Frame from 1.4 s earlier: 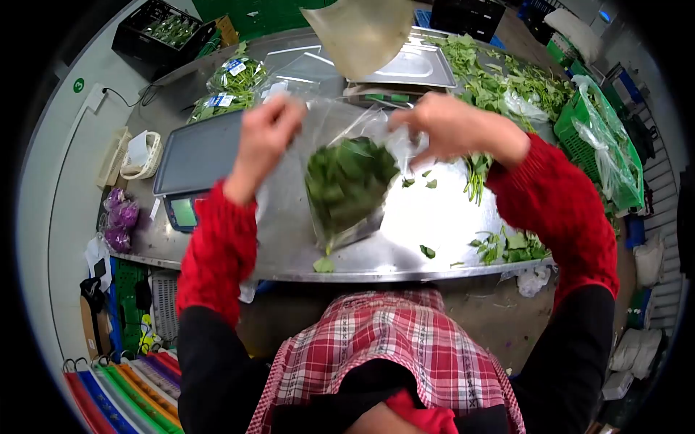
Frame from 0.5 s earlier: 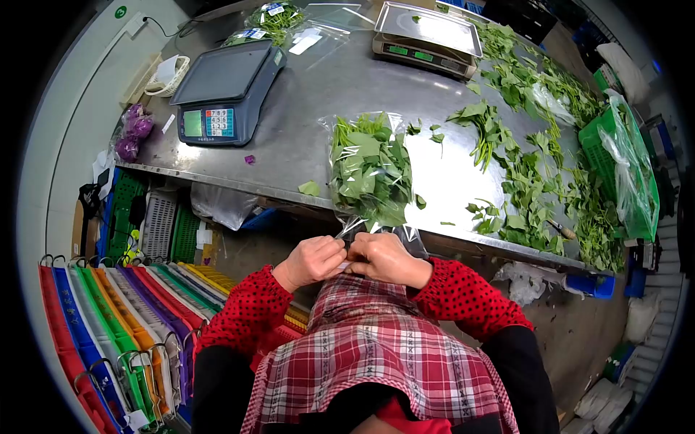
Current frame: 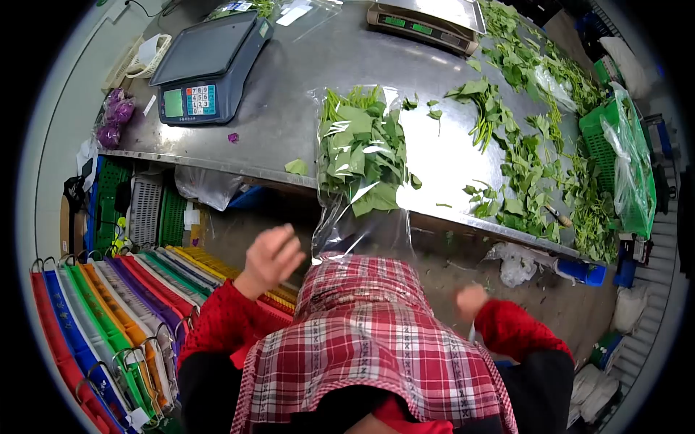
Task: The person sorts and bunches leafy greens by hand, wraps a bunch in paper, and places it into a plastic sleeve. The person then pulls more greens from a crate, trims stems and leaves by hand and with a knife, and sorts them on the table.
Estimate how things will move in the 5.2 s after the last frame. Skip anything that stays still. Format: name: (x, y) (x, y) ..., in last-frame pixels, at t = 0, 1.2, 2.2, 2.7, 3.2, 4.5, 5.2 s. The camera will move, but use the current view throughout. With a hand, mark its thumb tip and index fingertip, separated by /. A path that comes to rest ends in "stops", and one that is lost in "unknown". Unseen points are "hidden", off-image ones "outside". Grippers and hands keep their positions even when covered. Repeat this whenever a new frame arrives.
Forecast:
clear plastic sleeve of greens: (362, 157) (362, 158) (243, 3) stops
translucent beige wrapping sheet: outside outside outside outside outside (319, 16) (319, 16)
small bunch of leafy stems: (485, 109) (485, 109) (485, 109) (485, 109) (485, 109) (483, 79) outside
left hand: (300, 253)/(299, 241) (307, 175)/(320, 148) outside outside (323, 12)/(326, 7) (487, 105)/(484, 109) (418, 7)/(412, 4)
right hand: (461, 304)/(452, 290) (419, 193)/(408, 163) (395, 102)/(397, 93) (400, 104)/(403, 94) (421, 103)/(426, 96) (503, 145)/(496, 151) (477, 164)/(477, 160)

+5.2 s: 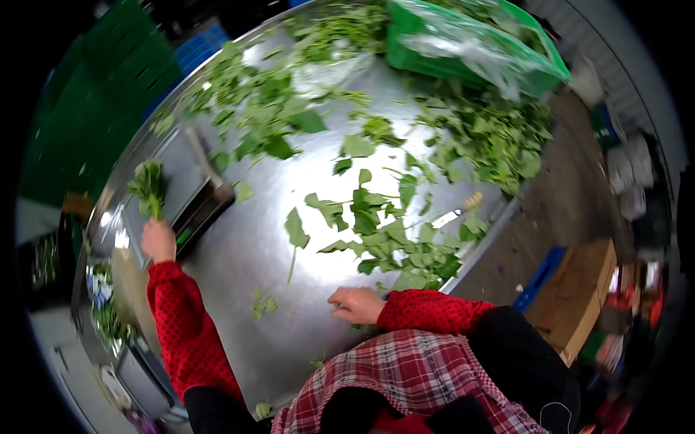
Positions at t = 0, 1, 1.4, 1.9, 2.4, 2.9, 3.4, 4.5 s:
curved knife with wooden handle: (456, 213) (503, 191) (533, 188) (531, 168) (567, 111) (549, 119) (534, 134) (512, 134)
pile of loose leaf trimmings: (445, 179) (466, 143) (512, 148) (506, 142) (542, 91) (543, 84) (543, 84) hidden
left hand: (160, 222)/(155, 223) (435, 106)/(414, 95) (515, 179)/(507, 151) (490, 163)/(483, 135) (539, 108)/(540, 94) (533, 147)/(533, 136) (508, 20)/(504, 5) (479, 31)/(478, 28)
right hand: (334, 312)/(332, 301) (501, 179)/(498, 190) (533, 175)/(521, 173) (534, 152)/(518, 152) (571, 104)/(562, 104) (549, 108)/(540, 107) (537, 141)/(535, 132) (503, 42)/(495, 27)

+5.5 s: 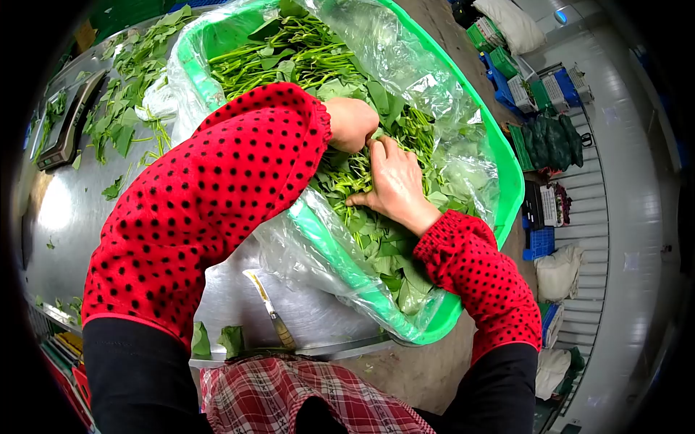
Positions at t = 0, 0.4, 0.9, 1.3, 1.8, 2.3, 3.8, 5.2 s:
large bunch of leafy greens: (386, 212) (398, 223) (398, 219) (393, 219) (406, 222) (406, 224) (435, 237) (452, 233)
left hand: (353, 142)/(355, 140) (349, 144)/(353, 142) (348, 146)/(356, 149) (367, 179)/(363, 164) (337, 176)/(344, 167) (375, 172)/(372, 180) (348, 176)/(349, 166) (338, 183)/(338, 175)
right hand: (351, 196)/(374, 158) (383, 196)/(401, 170) (381, 179)/(389, 162) (379, 185)/(385, 167) (388, 194)/(381, 168) (382, 193)/(374, 168) (431, 195)/(433, 171) (456, 191)/(461, 171)

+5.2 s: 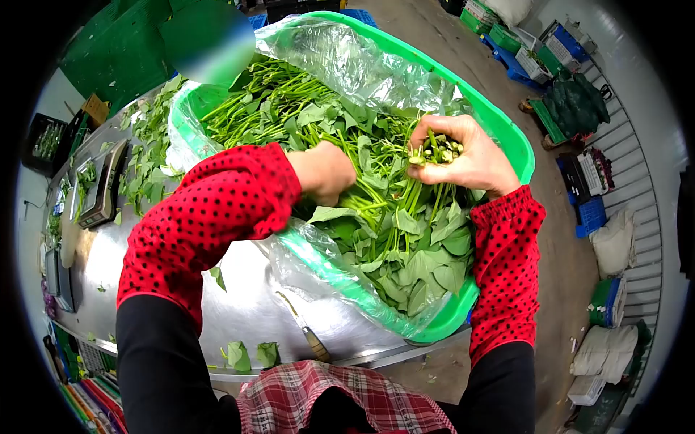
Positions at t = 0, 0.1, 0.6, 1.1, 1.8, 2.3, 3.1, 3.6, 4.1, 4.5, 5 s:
large bunch of leafy greens: (426, 217) (426, 219) (405, 223) (427, 229) outside (125, 299) (133, 263) (139, 266) stops
left hand: (327, 195)/(327, 188) (331, 185)/(336, 170) (371, 159)/(373, 134) (345, 181)/(343, 167) (229, 202)/(231, 184) (79, 337)/(81, 336) (138, 300)/(131, 280) (149, 305)/(136, 280) (149, 305)/(147, 291) (154, 305)/(152, 295) (154, 301)/(152, 283)
right hand: (416, 171)/(419, 150) (416, 170)/(420, 149) (389, 180)/(377, 126) (423, 178)/(415, 156) unknown

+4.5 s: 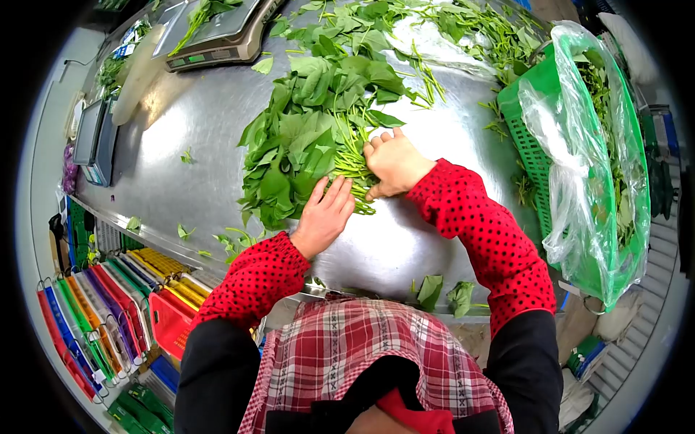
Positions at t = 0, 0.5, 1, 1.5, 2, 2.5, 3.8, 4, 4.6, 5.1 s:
curved knife with wooden handle: hidden hidden hidden hidden hidden hidden (492, 269) (463, 250) (372, 191) (363, 163)
large bunch of leafy greens: (307, 146) (312, 139) (314, 136) (314, 135) (314, 128) (335, 91) (417, 83) stops
medium bunch of leafy greens: hidden hidden hidden hidden hidden (285, 189) (312, 163) (310, 160) (301, 159) (299, 160)
left hand: (346, 212)/(349, 196) (343, 204)/(357, 179) (348, 203)/(359, 171) (349, 210)/(359, 178) (349, 205)/(360, 179) (343, 215)/(345, 206) (344, 213)/(353, 161) (340, 198)/(342, 165) (345, 182)/(339, 163) (341, 178)/(339, 168)
right hand: (370, 178)/(376, 154) (367, 170)/(385, 155) (371, 159)/(384, 145) (374, 171)/(380, 150) (373, 153)/(370, 117) (402, 116)/(400, 101) (487, 280)/(499, 273) (456, 264)/(461, 261) (368, 202)/(377, 202) (366, 189)/(371, 180)

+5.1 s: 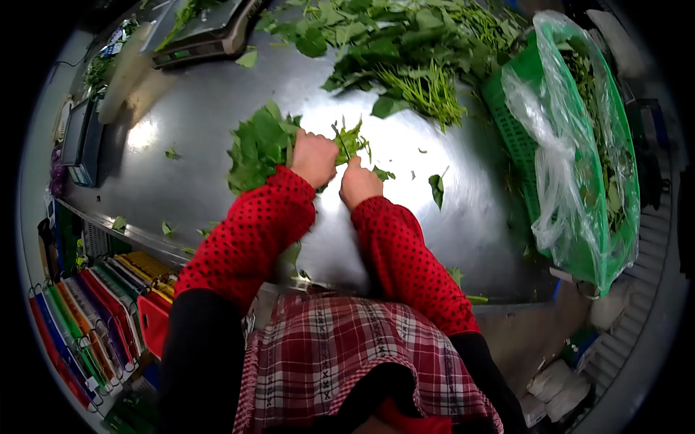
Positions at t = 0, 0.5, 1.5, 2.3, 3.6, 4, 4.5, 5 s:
curved knife with wooden handle: (346, 152) (376, 195) (483, 247) (478, 262) stops
medium bunch of leafy greens: (282, 150) (315, 215) (448, 215) (327, 202) (309, 182) (287, 169) (248, 189) (205, 185)
left hand: (325, 168)/(322, 157) (352, 202)/(334, 195) (466, 201)/(459, 181) (355, 142)/(336, 106) (281, 185)/(279, 163) (247, 175)/(253, 157) (210, 197)/(218, 178) (170, 210)/(167, 172)
right hand: (350, 178)/(355, 169) (376, 217)/(384, 216) (474, 255)/(475, 253) (383, 215)/(386, 223) (385, 264)/(384, 258) (363, 275)/(364, 266) (379, 230)/(381, 221) (258, 247)/(255, 245)

